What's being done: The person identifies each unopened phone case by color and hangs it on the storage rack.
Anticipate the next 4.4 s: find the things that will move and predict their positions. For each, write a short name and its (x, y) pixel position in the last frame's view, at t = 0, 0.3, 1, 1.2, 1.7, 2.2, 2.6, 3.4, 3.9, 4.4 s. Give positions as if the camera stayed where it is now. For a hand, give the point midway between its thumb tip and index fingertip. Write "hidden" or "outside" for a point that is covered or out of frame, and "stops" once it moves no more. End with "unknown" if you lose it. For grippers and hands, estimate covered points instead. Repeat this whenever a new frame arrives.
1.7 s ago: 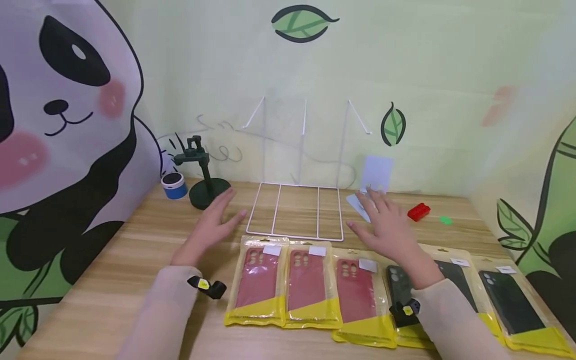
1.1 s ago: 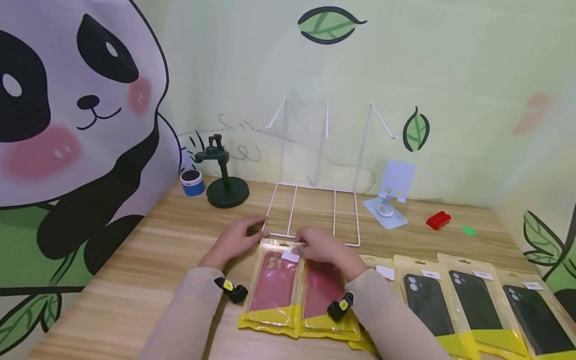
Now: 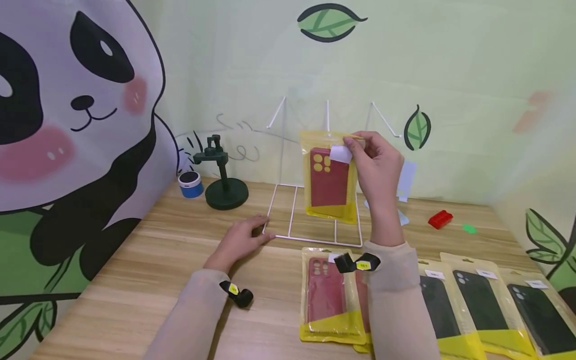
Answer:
red phone case in yellow pouch: (329, 177) (322, 167) (323, 154) (330, 159) (337, 161) stops
red phone case in yellow pouch: (329, 294) (329, 294) (329, 294) (329, 294) (329, 294) (329, 294) (321, 297) (323, 289) (322, 272) (325, 193)
right hand: (339, 142) (341, 140) (343, 142) (347, 145) (341, 189) (327, 247) (326, 255) (329, 242) (331, 226) (339, 150)

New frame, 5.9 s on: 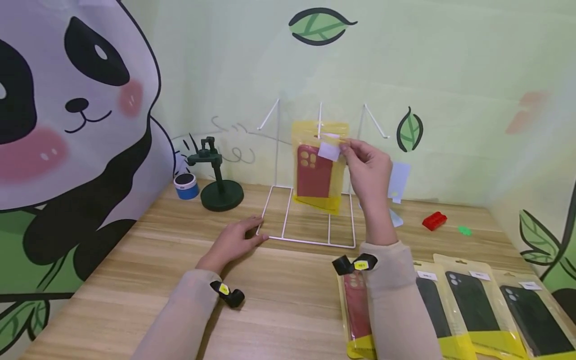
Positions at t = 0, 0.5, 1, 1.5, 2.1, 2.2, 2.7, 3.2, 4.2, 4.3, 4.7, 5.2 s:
red phone case in yellow pouch: (358, 308) (358, 308) (358, 308) (358, 308) (358, 308) (358, 308) (358, 308) (375, 314) (372, 306) (372, 306) (363, 287) (278, 280)
right hand: (335, 146) (337, 145) (335, 145) (335, 147) (348, 187) (348, 205) (359, 256) (362, 255) (363, 250) (364, 251) (369, 235) (335, 221)

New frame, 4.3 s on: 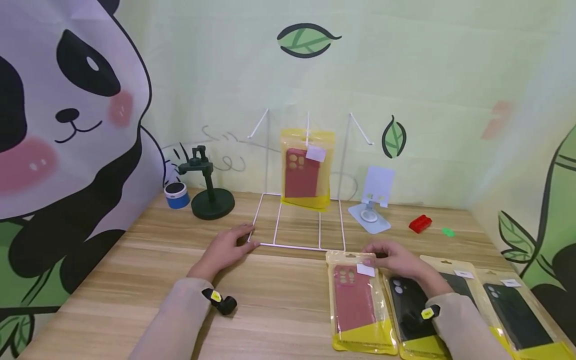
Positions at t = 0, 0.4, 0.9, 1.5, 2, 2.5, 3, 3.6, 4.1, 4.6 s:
red phone case in yellow pouch: (358, 302) (351, 284) (278, 254) (301, 179) (309, 178) (309, 183) (306, 178) stops
right hand: (354, 254) (358, 238) (324, 223) (317, 162) (321, 153) (322, 154) (321, 157) stops

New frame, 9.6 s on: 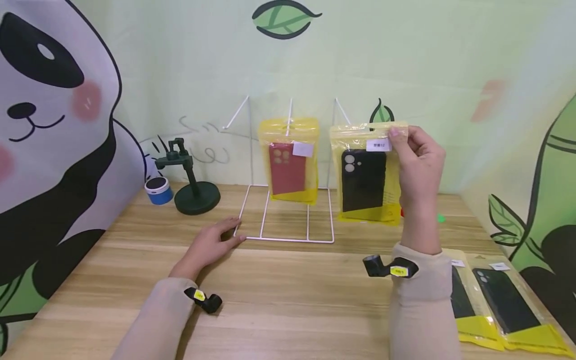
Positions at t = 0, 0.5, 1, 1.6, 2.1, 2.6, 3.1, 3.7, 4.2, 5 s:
black phone case in yellow pouch: (366, 176) (357, 179) (356, 173) (346, 164) (344, 162) (343, 164) (341, 162) (346, 163) stops
black phone case in yellow pouch: (461, 295) (461, 295) (461, 295) (461, 295) (461, 295) (461, 295) (461, 295) (461, 295) (461, 295) (438, 283)
right hand: (378, 132) (366, 136) (362, 137) (359, 140) (358, 140) (360, 139) (367, 136) (386, 150) (407, 202) unknown

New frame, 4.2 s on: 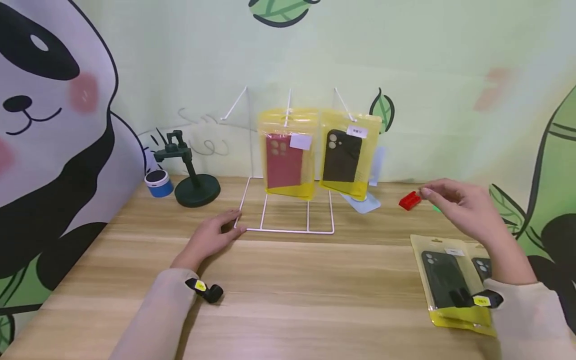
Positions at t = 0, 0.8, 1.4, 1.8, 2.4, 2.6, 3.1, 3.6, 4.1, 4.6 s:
black phone case in yellow pouch: (448, 281) (434, 273) (427, 269) (413, 247) hidden hidden (369, 176) (378, 172) (368, 169) (355, 165)

